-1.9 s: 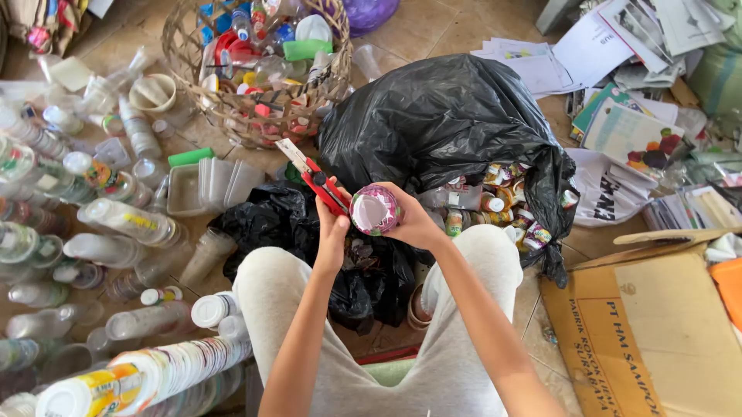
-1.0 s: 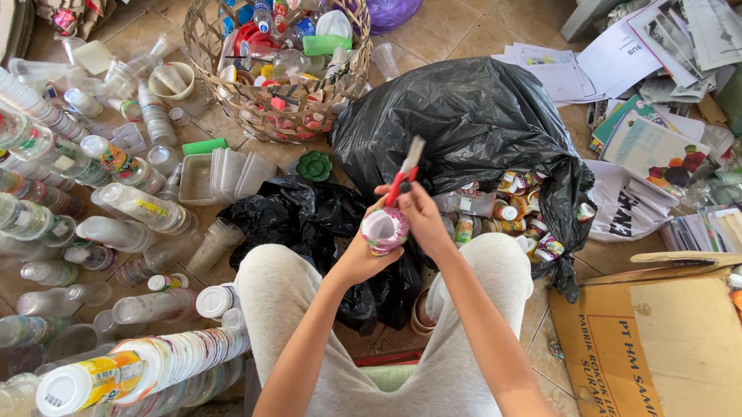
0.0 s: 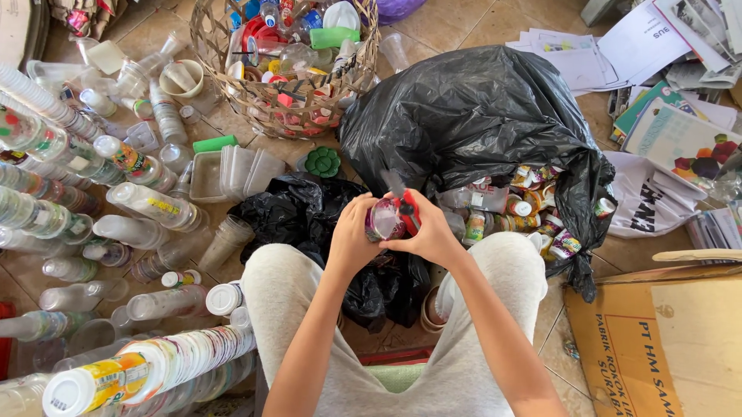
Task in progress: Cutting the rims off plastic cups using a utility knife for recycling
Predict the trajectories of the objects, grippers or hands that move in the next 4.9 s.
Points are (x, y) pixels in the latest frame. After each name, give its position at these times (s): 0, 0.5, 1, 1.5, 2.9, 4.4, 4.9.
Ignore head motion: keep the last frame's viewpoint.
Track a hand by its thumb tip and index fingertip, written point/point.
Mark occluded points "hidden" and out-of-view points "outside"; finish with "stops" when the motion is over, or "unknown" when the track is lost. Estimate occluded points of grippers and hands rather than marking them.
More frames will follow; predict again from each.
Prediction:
red utility knife: (406, 206) (421, 196) (416, 218) (412, 217) (414, 218) (420, 211) (419, 210)
purple printed plastic cup: (386, 219) (373, 224) (349, 217) (355, 220) (371, 224) (372, 234) (372, 238)
left hand: (386, 239)/(378, 205) (378, 226)/(371, 190) (360, 211)/(341, 196) (359, 214)/(358, 197) (374, 229)/(376, 204) (377, 255)/(377, 220) (376, 263)/(380, 224)
right hand: (380, 246)/(388, 194) (441, 189)/(406, 214) (415, 224)/(414, 208) (411, 223)/(412, 206) (407, 225)/(409, 209) (403, 222)/(404, 207) (400, 221)/(402, 208)

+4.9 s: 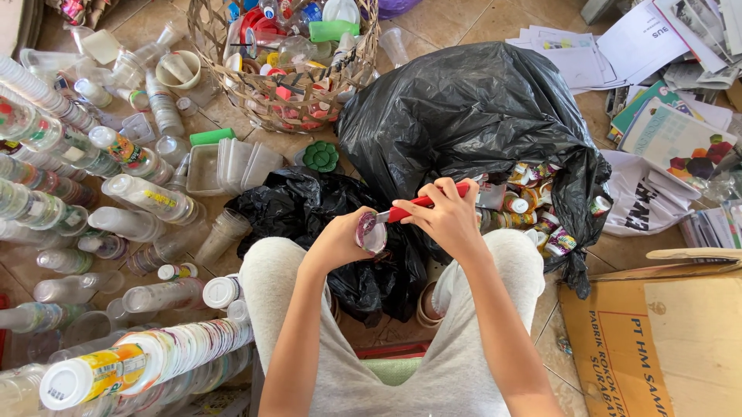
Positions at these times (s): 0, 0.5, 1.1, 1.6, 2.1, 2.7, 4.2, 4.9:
red utility knife: (417, 205) (417, 206) (415, 212) (427, 218) (448, 210) (450, 217) stops
purple printed plastic cup: (370, 233) (367, 234) (374, 239) (378, 242) (406, 249) stops
left hand: (373, 257)/(378, 219) (368, 259)/(374, 223) (378, 266)/(382, 227) (382, 269)/(385, 230) (412, 277)/(414, 234) (415, 283)/(419, 245) (412, 279)/(415, 243) (416, 280)/(417, 239)
right hand: (398, 216)/(400, 203) (400, 218)/(400, 204) (406, 225)/(416, 197) (433, 217)/(444, 191) (477, 177)/(458, 178) (494, 179)/(474, 183) (477, 183)/(461, 195) (478, 195)/(464, 206)

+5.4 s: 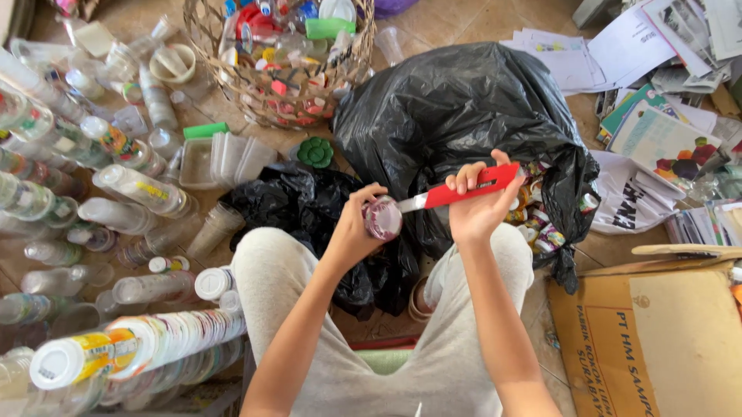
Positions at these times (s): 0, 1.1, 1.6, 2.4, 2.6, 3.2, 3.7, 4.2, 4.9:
red utility knife: (452, 192) (451, 201) (451, 203) (448, 209) (437, 214) (452, 211) (443, 211) (439, 215) (434, 213)
left hand: (395, 231)/(376, 201) (395, 232)/(388, 190) (388, 235)/(374, 205) (395, 235)/(378, 199) (407, 244)/(390, 203) (396, 236)/(381, 200) (395, 232)/(377, 199) (397, 234)/(380, 199) (388, 222)/(372, 200)
right hand: (526, 178)/(495, 155) (529, 179)/(504, 186) (535, 187)/(502, 199) (528, 203)/(492, 210) (511, 205)/(476, 212) (537, 206)/(501, 214) (519, 200)/(485, 210) (513, 207)/(479, 216) (508, 189)/(478, 209)

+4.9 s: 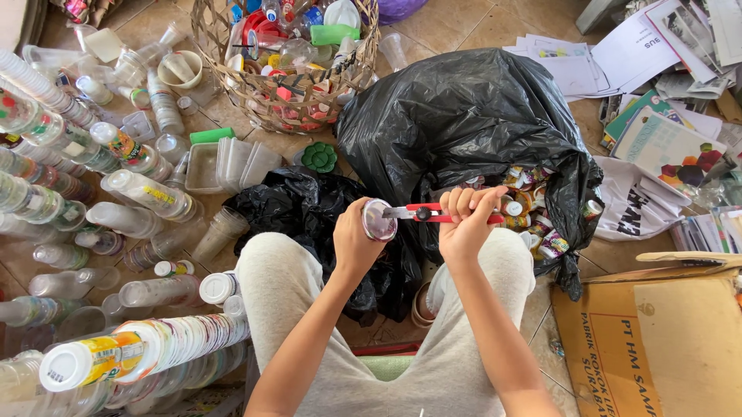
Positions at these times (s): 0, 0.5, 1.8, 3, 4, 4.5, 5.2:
red utility knife: (434, 213) (452, 216) (446, 219) (457, 232) (448, 249) (437, 249) (424, 242)
purple printed plastic cup: (379, 220) (376, 215) (384, 221) (392, 237) (375, 243) (373, 249) (355, 251)
left hand: (388, 223)/(372, 202) (383, 220)/(366, 197) (398, 235)/(374, 204) (409, 248)/(379, 216) (392, 264)/(368, 221) (389, 269)/(367, 230) (378, 273)/(360, 235)
right hand: (506, 189)/(476, 210) (533, 212)/(500, 220) (524, 224)/(489, 229) (545, 241)/(507, 247) (549, 263)/(509, 275) (515, 244)/(485, 261) (504, 223)/(479, 245)

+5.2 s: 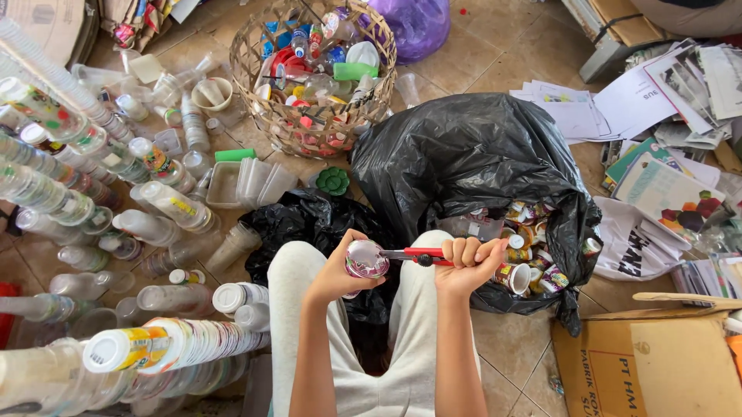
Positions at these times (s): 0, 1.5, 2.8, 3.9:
red utility knife: (431, 256) (443, 265) (410, 263) (380, 236)
purple printed plastic cup: (365, 261) (383, 264) (362, 253) (351, 249)
left hand: (386, 283)/(370, 246) (401, 281)/(377, 243) (373, 255)/(344, 249) (362, 250)/(336, 233)
right hand: (507, 242)/(483, 261) (523, 260)/(493, 276) (368, 257)/(389, 257) (361, 222)/(365, 225)

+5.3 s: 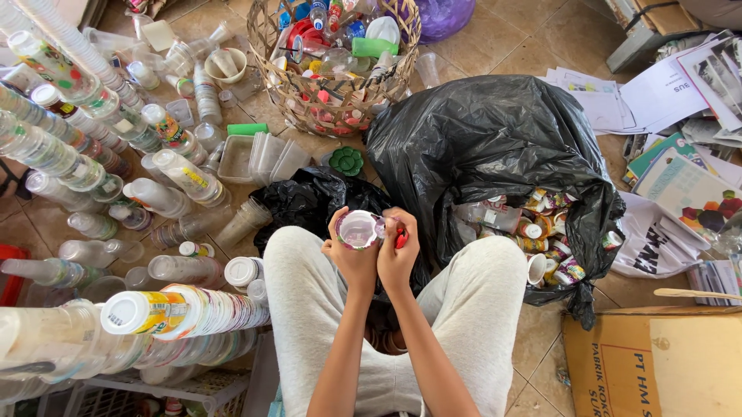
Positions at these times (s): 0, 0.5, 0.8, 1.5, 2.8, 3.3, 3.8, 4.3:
red utility knife: (401, 236) (406, 243) (412, 234) (393, 236) (468, 268) (480, 278) (481, 270) (469, 264)
purple printed plastic cup: (357, 229) (354, 236) (329, 226) (323, 227) (368, 258) (355, 240) (371, 253) (372, 257)
purple film lid scrap: (383, 228) (386, 246) (397, 225) (380, 212) hidden hidden hidden hidden
left hand: (376, 226)/(352, 211) (371, 233)/(350, 219) (354, 221)/(321, 208) (356, 220)/(317, 208) (389, 252)/(368, 231) (380, 252)/(339, 219) (388, 267)/(335, 202) (395, 260)/(336, 205)
right hand: (387, 218)/(387, 217) (393, 227)/(392, 230) (404, 208)/(404, 208) (370, 216)/(376, 211) (579, 273)/(540, 292) (593, 281)/(558, 300) (579, 265)/(553, 289) (566, 265)/(540, 286)

